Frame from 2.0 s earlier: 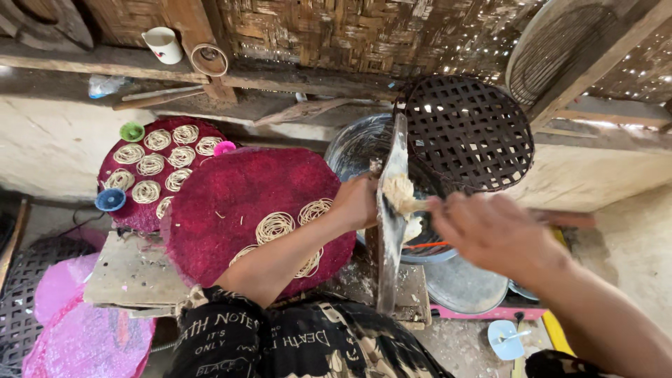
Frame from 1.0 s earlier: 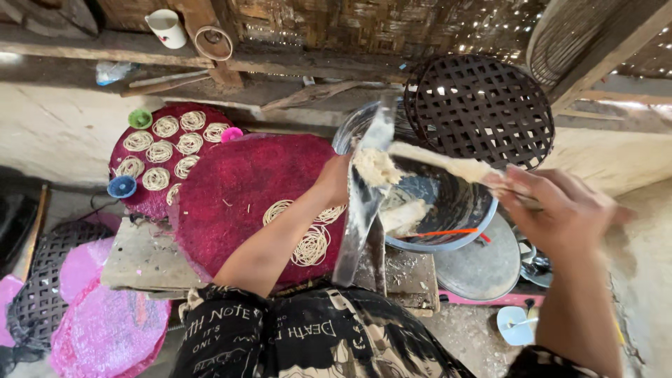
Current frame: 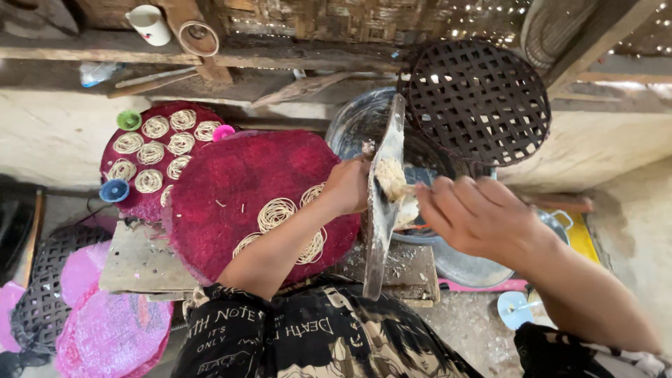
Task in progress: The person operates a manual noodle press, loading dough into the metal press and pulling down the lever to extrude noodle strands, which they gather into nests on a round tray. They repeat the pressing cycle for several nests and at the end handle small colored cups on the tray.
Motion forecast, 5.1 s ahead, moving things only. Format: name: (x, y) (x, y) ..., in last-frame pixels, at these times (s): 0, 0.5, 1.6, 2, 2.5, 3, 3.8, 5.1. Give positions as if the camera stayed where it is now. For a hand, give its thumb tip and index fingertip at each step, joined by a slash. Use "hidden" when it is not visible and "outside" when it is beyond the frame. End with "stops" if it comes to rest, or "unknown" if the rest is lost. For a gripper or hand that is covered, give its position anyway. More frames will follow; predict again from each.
wooden press handle with metal barrel: (385, 184) (388, 159) (385, 162) (382, 150) (380, 143) (245, 113) (225, 236) (240, 202)
wooden press handle with plunger: (371, 215) (377, 195) (384, 218) (380, 219) (388, 222) (328, 203) (397, 170) (309, 166)
wooden-handled dough knife: (441, 195) (433, 193) (455, 169) (454, 180) (439, 186) (455, 219) hidden hidden
left hand: (383, 189)/(379, 172) (385, 169)/(372, 143) (386, 177)/(385, 152) (395, 170)/(402, 157) (397, 166)/(403, 152) (275, 148)/(282, 132) (253, 254)/(247, 213) (203, 211)/(189, 122)
right hand: (445, 198)/(425, 175) (442, 208)/(447, 194) (463, 187)/(468, 174) (457, 191)/(459, 179) (442, 192)/(448, 179) (427, 219)/(434, 214) (402, 196)/(386, 167) (363, 229)/(318, 209)

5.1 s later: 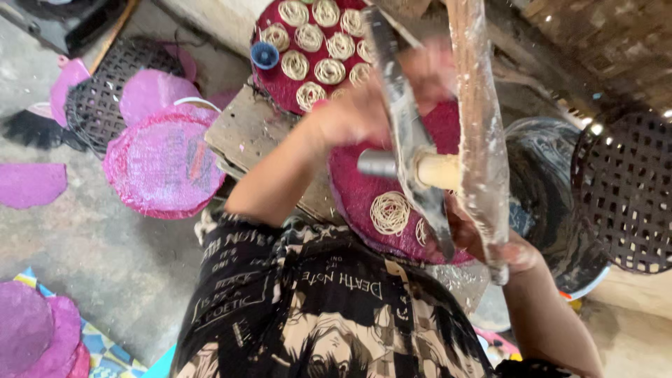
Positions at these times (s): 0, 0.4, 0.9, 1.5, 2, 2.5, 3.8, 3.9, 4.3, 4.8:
wooden press handle with metal barrel: (412, 160) (420, 176) (413, 170) (400, 162) (405, 174) (416, 146) (424, 148) (428, 133) (382, 106) (373, 105)
wooden press handle with plunger: (481, 163) (485, 152) (458, 162) (443, 157) (438, 171) (449, 144) (453, 151) (461, 136) (410, 98) (400, 96)
left hand: (397, 156)/(451, 64) (395, 71)/(437, 5) (344, 21)/(391, 34) (330, 5)/(377, 32) (355, 33)/(383, 56) outside/(410, 18) (384, 9)/(431, 10) outside/(422, 8) outside outside
right hand: (506, 257)/(448, 201) (526, 230)/(444, 210) (501, 241)/(461, 203) (484, 249)/(455, 229) (472, 248)/(447, 239) (482, 210)/(454, 210) (478, 221)/(466, 211) (485, 206)/(470, 197) (445, 154)/(424, 168) (445, 164)/(434, 168)

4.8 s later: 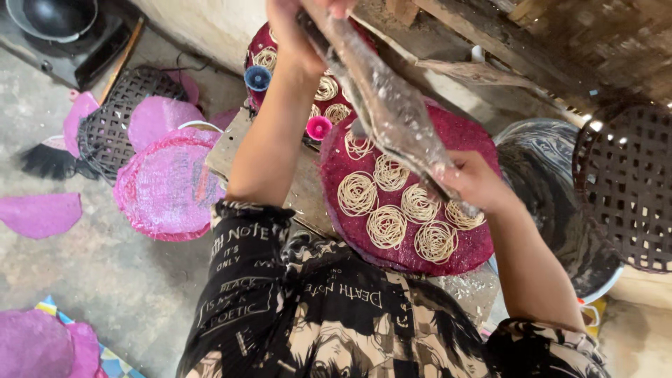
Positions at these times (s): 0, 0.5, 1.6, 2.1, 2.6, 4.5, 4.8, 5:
wooden press handle with metal barrel: (365, 121) (359, 125) (406, 115) (412, 120) (405, 124) (405, 144) (418, 186) (411, 184)
wooden press handle with plunger: (391, 110) (380, 115) (427, 102) (434, 111) (420, 115) hidden (653, 284) (509, 223)
left hand: outside/(327, 5) outside outside outside outside (436, 179)/(443, 169) (444, 208)/(459, 197) (449, 209)/(466, 190)
right hand: (442, 173)/(433, 177) (429, 180)/(420, 176) (461, 143)/(448, 165) (469, 155)/(463, 170) (454, 160)/(447, 169) unknown

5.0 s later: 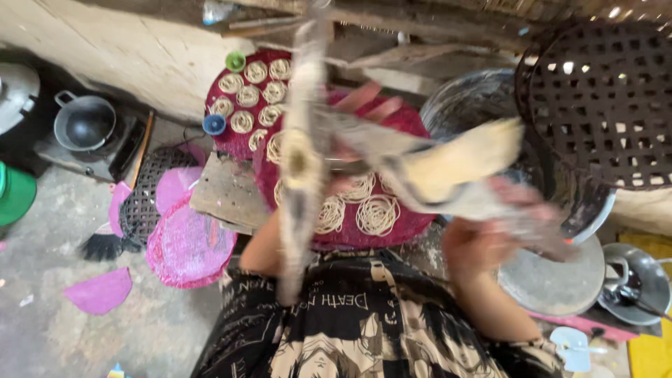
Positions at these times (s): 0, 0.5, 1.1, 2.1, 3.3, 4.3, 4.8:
wooden press handle with metal barrel: (300, 163) (252, 175) (250, 174) (221, 164) (244, 181) (305, 199) (305, 207)
wooden press handle with plunger: (436, 176) (347, 218) (344, 218) (338, 214) (359, 237) (411, 224) (415, 226)
wooden-handled dough knife: (546, 244) (546, 244) (546, 244) (516, 244) (517, 225) (480, 186) (473, 211)
left hand: (349, 176)/(352, 154) (292, 205)/(291, 192) (288, 204)/(288, 190) (259, 192)/(266, 176) (277, 207)/(287, 196) (341, 231)/(349, 199) (344, 236)/(350, 203)
right hand: (477, 219)/(519, 211) (407, 243)/(408, 241) (380, 279)/(387, 236) (519, 245)/(520, 246) (505, 230)/(502, 229) (467, 197)/(460, 188) (469, 220)/(455, 215)

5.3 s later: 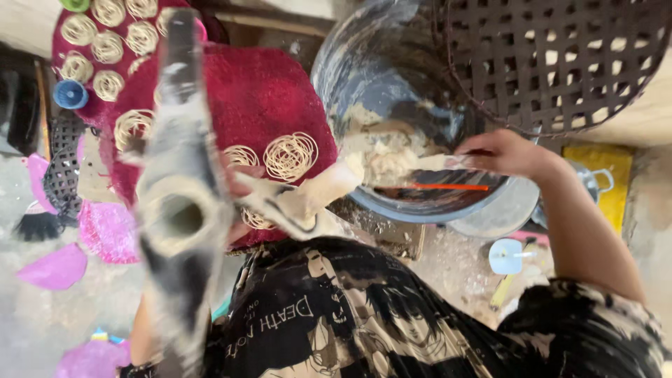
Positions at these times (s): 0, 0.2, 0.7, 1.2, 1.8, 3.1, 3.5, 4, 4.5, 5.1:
wooden press handle with metal barrel: (183, 215) (290, 163) (368, 147) (388, 139) (398, 149) (392, 122) (395, 116) (355, 112) (241, 73) (264, 159)
wooden press handle with plunger: (299, 208) (334, 184) (350, 172) (368, 158) (377, 174) (396, 165) (395, 169) (364, 180) (335, 182) (373, 175)
wooden-handled dough knife: (452, 162) (497, 136) (482, 186) (441, 222) (468, 223) (423, 179) (438, 163) (434, 179) (423, 186) hidden
left hand: (238, 230)/(236, 183) (316, 187)/(308, 141) (368, 161)/(375, 132) (386, 147)/(391, 115) (396, 163)/(401, 127) (389, 127)/(382, 89) (391, 126)/(393, 95) (369, 144)/(385, 110) (285, 126)/(295, 74) (286, 189)/(297, 148)
right hand: (466, 164)/(456, 157) (523, 151)/(509, 127) (461, 168)/(438, 139) (438, 198)/(427, 179) (503, 222)/(535, 208) (449, 184)/(462, 184) (455, 167)/(466, 158) (451, 184)/(456, 173) (432, 161)/(451, 147) (413, 202)/(357, 156)

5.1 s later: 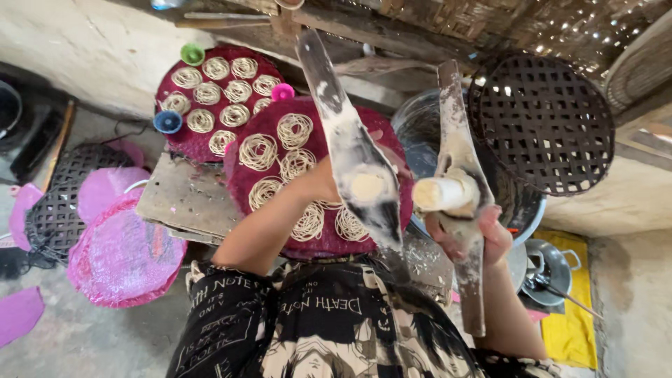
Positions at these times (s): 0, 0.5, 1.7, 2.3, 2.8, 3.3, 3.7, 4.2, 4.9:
wooden press handle with metal barrel: (364, 181) (370, 181) (218, 256) (237, 267) (252, 280) (352, 180) (406, 177) (386, 160) (398, 162)
wooden press handle with plunger: (462, 194) (466, 170) (143, 246) (159, 262) (174, 269) (403, 172) (475, 149) (414, 144) (432, 148)
round tray with dark red mesh liner: (315, 176) (315, 176) (319, 178) (322, 186) (331, 176) (324, 174) stops
left hand: (377, 207)/(397, 173) (369, 200)/(381, 169) (203, 236)/(195, 206) (223, 231)/(229, 218) (256, 248)/(242, 231) (363, 197)/(353, 166) (361, 98)/(411, 16) (314, 49)/(343, 58) (316, 45)/(352, 62)
right hand: (503, 209)/(442, 183) (471, 199)/(473, 142) (415, 160)/(406, 157) (409, 176)/(402, 173) (399, 238)/(392, 228) (462, 253)/(409, 229) (530, 224)/(433, 217) (459, 188)/(421, 193) (486, 215)/(464, 211)

